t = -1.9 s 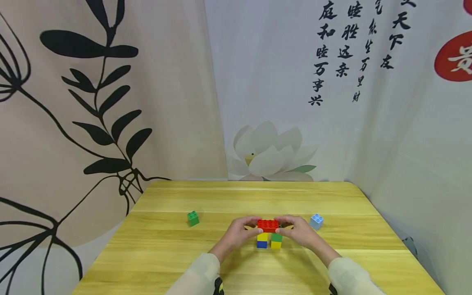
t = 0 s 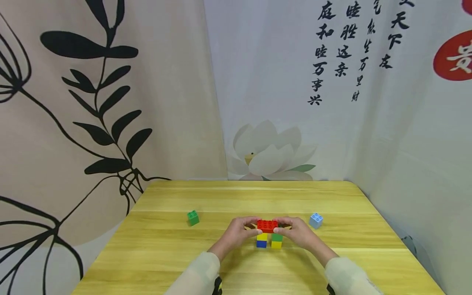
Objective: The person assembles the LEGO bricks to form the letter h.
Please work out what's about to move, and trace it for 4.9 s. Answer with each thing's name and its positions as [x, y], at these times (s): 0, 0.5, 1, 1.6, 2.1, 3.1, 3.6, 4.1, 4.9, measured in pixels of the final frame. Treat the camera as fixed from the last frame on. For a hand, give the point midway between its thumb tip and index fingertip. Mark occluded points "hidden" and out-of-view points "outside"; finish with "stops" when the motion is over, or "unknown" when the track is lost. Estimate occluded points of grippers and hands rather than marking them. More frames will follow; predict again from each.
long red LEGO brick: [268, 226] [267, 227] [267, 226] [267, 226] [259, 226] [243, 225] stops
yellow and blue LEGO stack: [262, 240] [262, 240] [262, 240] [261, 240] [253, 240] [237, 239] stops
green and yellow LEGO stack: [277, 240] [277, 240] [277, 240] [276, 240] [268, 240] [252, 239] stops
left hand: [257, 226] [257, 226] [257, 224] [257, 225] [248, 224] [232, 223] [232, 230] stops
right hand: [269, 225] [269, 225] [269, 225] [269, 225] [261, 224] [245, 223] [245, 223] [256, 220] [296, 205]

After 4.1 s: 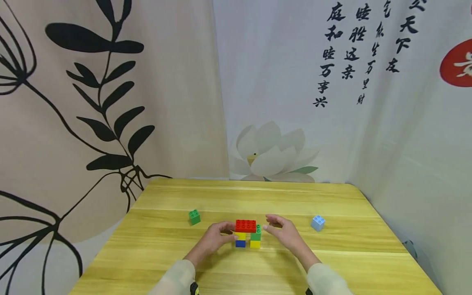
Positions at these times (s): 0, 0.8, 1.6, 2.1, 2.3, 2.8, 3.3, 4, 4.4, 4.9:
light blue LEGO brick: [318, 223] [318, 223] [318, 223] [318, 223] [318, 223] [318, 223] [318, 225] [306, 219] [291, 217] [276, 216]
right hand: [260, 221] [299, 207] [320, 216] [319, 220] [318, 221] [318, 222] [318, 223] [304, 216] [290, 214] [274, 214]

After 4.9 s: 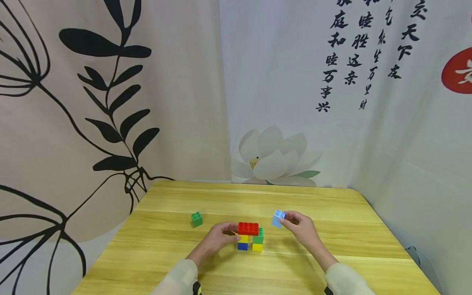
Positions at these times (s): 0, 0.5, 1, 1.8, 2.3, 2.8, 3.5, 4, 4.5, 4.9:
light blue LEGO brick: [278, 219] [268, 215] [262, 213] [249, 215] [246, 218] [244, 220] stops
right hand: [276, 217] [267, 214] [260, 211] [247, 214] [244, 215] [242, 217] stops

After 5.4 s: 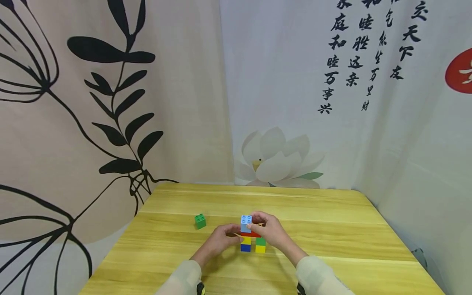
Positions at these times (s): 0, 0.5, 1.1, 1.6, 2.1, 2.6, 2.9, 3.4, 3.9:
left hand: [240, 233] [241, 234] [237, 235] [229, 231] [219, 225] [206, 212] [196, 207] [190, 209] [192, 216]
right hand: [243, 221] [245, 220] [259, 219] [261, 229] [260, 231] stops

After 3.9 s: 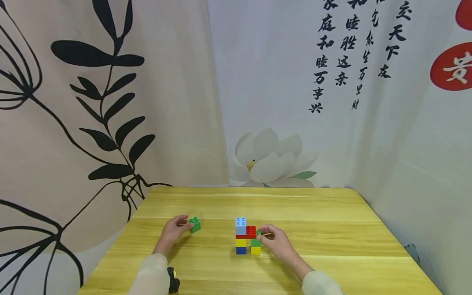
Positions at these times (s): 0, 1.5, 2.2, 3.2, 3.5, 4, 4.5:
small green LEGO brick: [195, 225] [197, 219] [209, 210] [228, 206] [233, 209] [237, 213] [237, 216]
left hand: [186, 219] [190, 216] [202, 207] [222, 204] [227, 206] [232, 210] [233, 213]

